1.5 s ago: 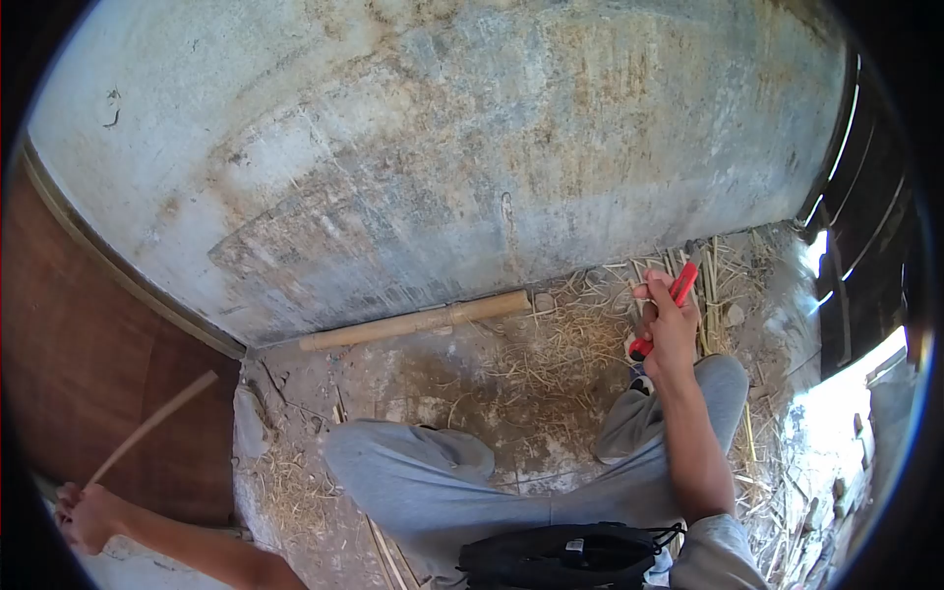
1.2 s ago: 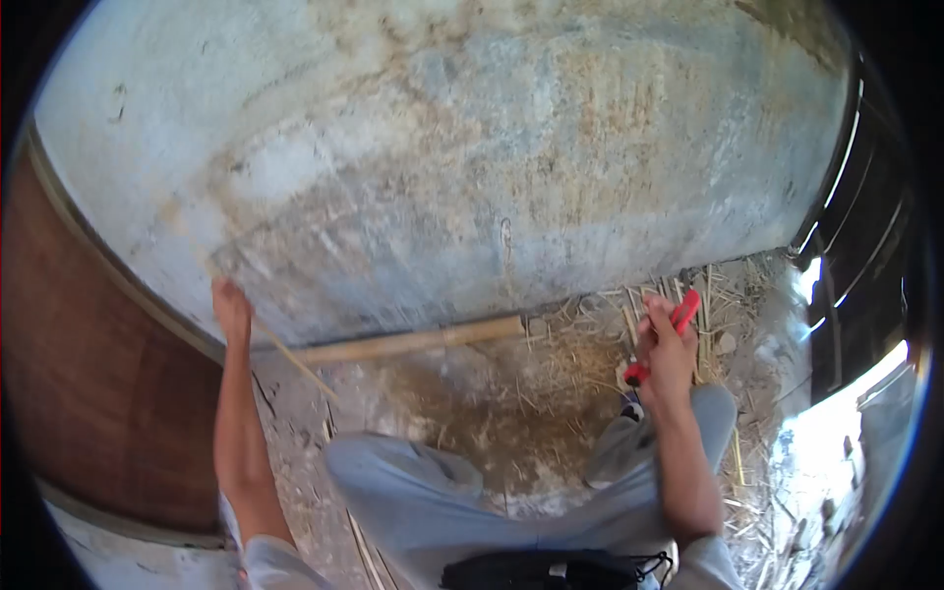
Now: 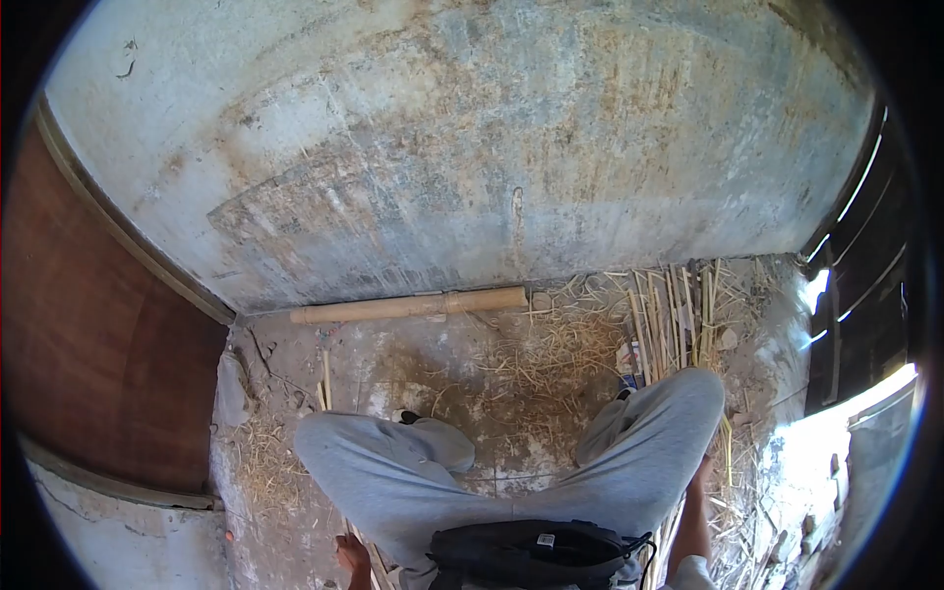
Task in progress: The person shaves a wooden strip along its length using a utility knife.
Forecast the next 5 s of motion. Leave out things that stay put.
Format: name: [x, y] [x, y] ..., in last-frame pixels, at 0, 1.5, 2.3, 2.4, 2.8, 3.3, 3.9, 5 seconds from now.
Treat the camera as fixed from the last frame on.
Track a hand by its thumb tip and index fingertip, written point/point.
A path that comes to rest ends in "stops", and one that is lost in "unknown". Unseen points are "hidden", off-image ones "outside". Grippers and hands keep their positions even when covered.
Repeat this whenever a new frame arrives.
red utility knife: hidden hidden [692, 487] [692, 484] [696, 476] [700, 474] [707, 471] [789, 406]
left hand: [347, 532]/[348, 541] [381, 559]/[367, 552] [373, 561]/[361, 555] [372, 561]/[359, 555] [378, 560]/[363, 554] [371, 564]/[358, 558] [371, 563]/[358, 557] [283, 480]/[278, 478]
right hand: [693, 450]/[692, 454] [665, 484]/[663, 490] [685, 485]/[690, 487] [683, 484]/[689, 485] [685, 476]/[687, 479] [693, 465]/[698, 466] [701, 468]/[705, 475] [788, 401]/[794, 394]

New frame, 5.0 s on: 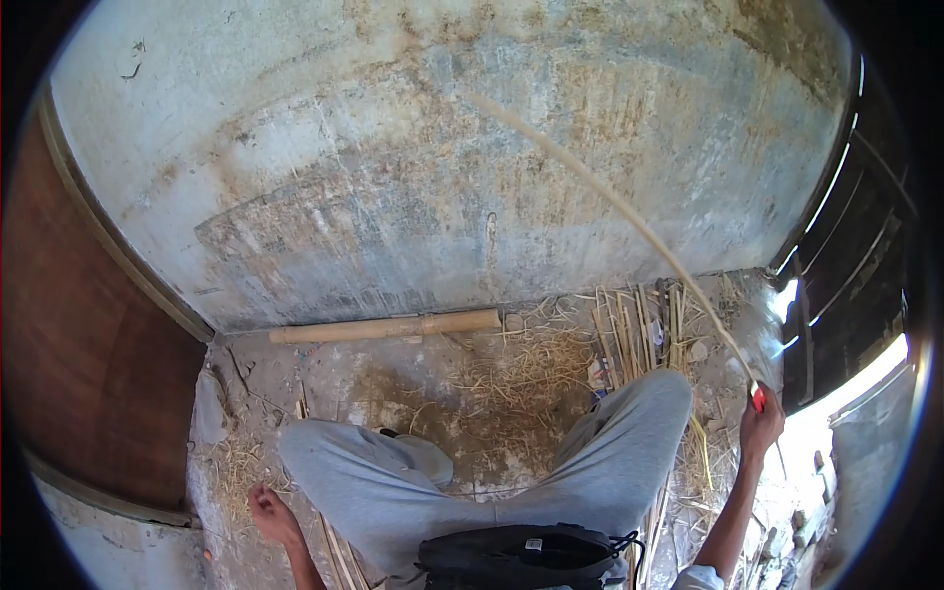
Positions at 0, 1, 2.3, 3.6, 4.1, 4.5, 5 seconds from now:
red utility knife: [758, 398] [560, 330] [526, 358] [563, 323] [549, 335] [538, 340] [536, 340]
long bamboo strip with a kink: [690, 283] [441, 350] [450, 393] [489, 366] [487, 387] stops
left hand: [267, 489]/[261, 487] [389, 394]/[371, 360] [364, 414]/[369, 404] [482, 377]/[491, 383] [488, 384]/[493, 381] [488, 383]/[492, 378] [488, 392]/[491, 389]
right hand: [757, 393]/[762, 387] [548, 321]/[553, 309] [513, 369]/[527, 348] [534, 320]/[532, 321] [518, 338]/[517, 337] [508, 347]/[507, 347] [506, 345]/[506, 349]

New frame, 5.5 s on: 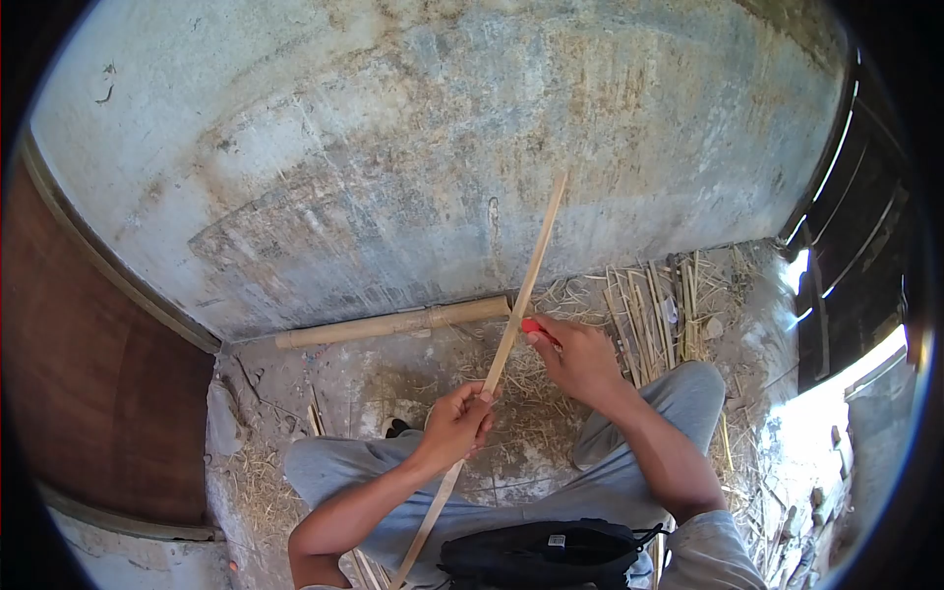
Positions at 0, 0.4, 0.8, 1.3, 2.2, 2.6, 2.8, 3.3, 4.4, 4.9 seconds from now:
red utility knife: [535, 329] [533, 332] [531, 331] [520, 340] [529, 329] [536, 319] [555, 296] [560, 352] [510, 359] [506, 353]
long bamboo strip with a kink: [491, 382] [486, 382] [484, 386] [475, 397] [467, 417] [465, 429] [472, 436] [432, 444] [479, 388] [475, 382]
left hand: [486, 392]/[499, 394] [478, 388]/[494, 395] [477, 400]/[490, 406] [467, 416]/[479, 420] [443, 475]/[454, 475] [435, 498]/[447, 499] [430, 527]/[433, 520] [406, 506]/[425, 510] [475, 386]/[492, 399] [462, 394]/[481, 407]
right hand: [535, 338]/[539, 322] [531, 340]/[534, 322] [529, 339]/[536, 321] [519, 348]/[526, 332] [526, 336]/[533, 318] [534, 325]/[538, 313] [549, 303]/[551, 297] [558, 346]/[579, 352] [508, 367]/[513, 355] [502, 363]/[509, 350]

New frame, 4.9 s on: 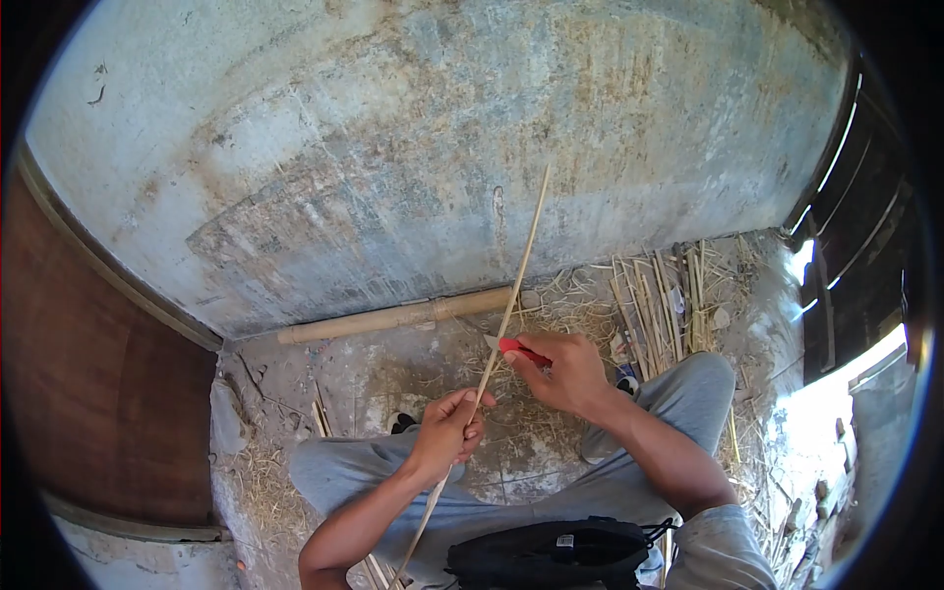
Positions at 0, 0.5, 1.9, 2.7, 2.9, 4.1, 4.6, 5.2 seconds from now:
red utility knife: [518, 348] [521, 349] [561, 296] [545, 308] [543, 308] [542, 325] [523, 343] [516, 341]
long bamboo strip with a kink: [485, 379] [486, 379] [494, 393] [468, 424] [465, 436] [481, 398] [485, 365] [486, 370]
left hand: [472, 392]/[491, 404] [474, 389]/[494, 402] [468, 436]/[484, 450] [419, 507]/[435, 516] [414, 520]/[432, 529] [468, 413]/[489, 427] [475, 365]/[488, 384] [476, 380]/[486, 400]
right hand: [513, 359]/[521, 346] [516, 360]/[526, 344] [552, 304]/[559, 298] [540, 315]/[550, 307] [540, 316]/[548, 308] [537, 335]/[549, 325] [520, 349]/[523, 341] [514, 350]/[522, 337]

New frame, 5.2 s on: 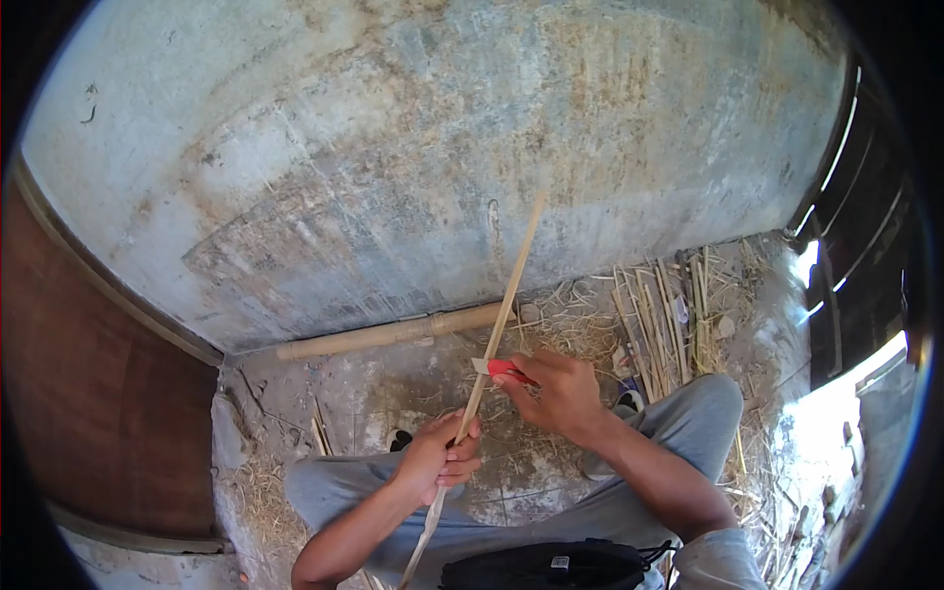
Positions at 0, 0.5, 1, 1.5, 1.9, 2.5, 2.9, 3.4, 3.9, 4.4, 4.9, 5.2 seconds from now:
red utility knife: [506, 369] [518, 342] [553, 304] [560, 292] [511, 344] [541, 346] [608, 299] [514, 380] [503, 393] [493, 401] [490, 399] [484, 397]
long bamboo strip with a kink: [475, 398] [466, 417] [467, 445] [431, 454] [435, 439] [498, 393] [532, 375] [497, 349] [488, 352] [487, 363] [481, 372] [475, 378]
left hand: [465, 409]/[475, 430] [450, 443]/[454, 468] [429, 499]/[435, 523] [393, 523]/[402, 539] [405, 493]/[421, 514] [464, 426]/[498, 440] [468, 497]/[473, 485] [467, 446]/[485, 449] [460, 432]/[481, 441] [469, 452]/[473, 434] [463, 451]/[469, 438] [457, 452]/[465, 444]
right hand: [504, 379]/[513, 364] [512, 349]/[527, 345] [549, 308]/[558, 305] [563, 293]/[570, 313] [512, 347]/[519, 355] [508, 351]/[511, 371] [581, 282]/[579, 308] [523, 395]/[524, 376] [506, 406]/[512, 389] [498, 414]/[505, 397] [493, 413]/[504, 397] [488, 410]/[501, 395]

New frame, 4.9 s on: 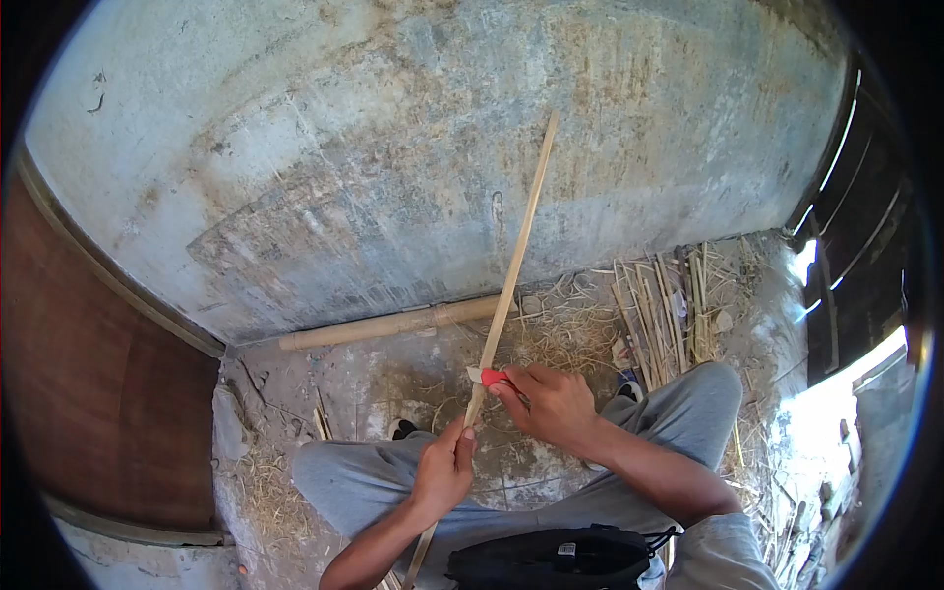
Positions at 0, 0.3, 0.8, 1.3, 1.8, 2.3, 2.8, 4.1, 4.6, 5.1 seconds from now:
red utility knife: [497, 379] [491, 378] [505, 352] [527, 325] [547, 314] [535, 326] [557, 306] hidden [547, 352] [553, 333]
long bamboo strip with a kink: [488, 354] [482, 360] [485, 365] [487, 382] [488, 398] [477, 408] [482, 413] hidden [471, 414] [480, 389]
left hand: [470, 431]/[476, 419] [465, 433]/[472, 425] [466, 435]/[472, 431] [457, 471]/[462, 459] [434, 517]/[440, 501] [426, 542]/[427, 521] [411, 567]/[413, 551] unknown
right hand: [500, 392]/[510, 378] [495, 391]/[508, 375] [506, 365]/[518, 351] [527, 336]/[539, 326] [547, 325]/[556, 313] [536, 336]/[545, 325] [561, 312]/[564, 303] unknown

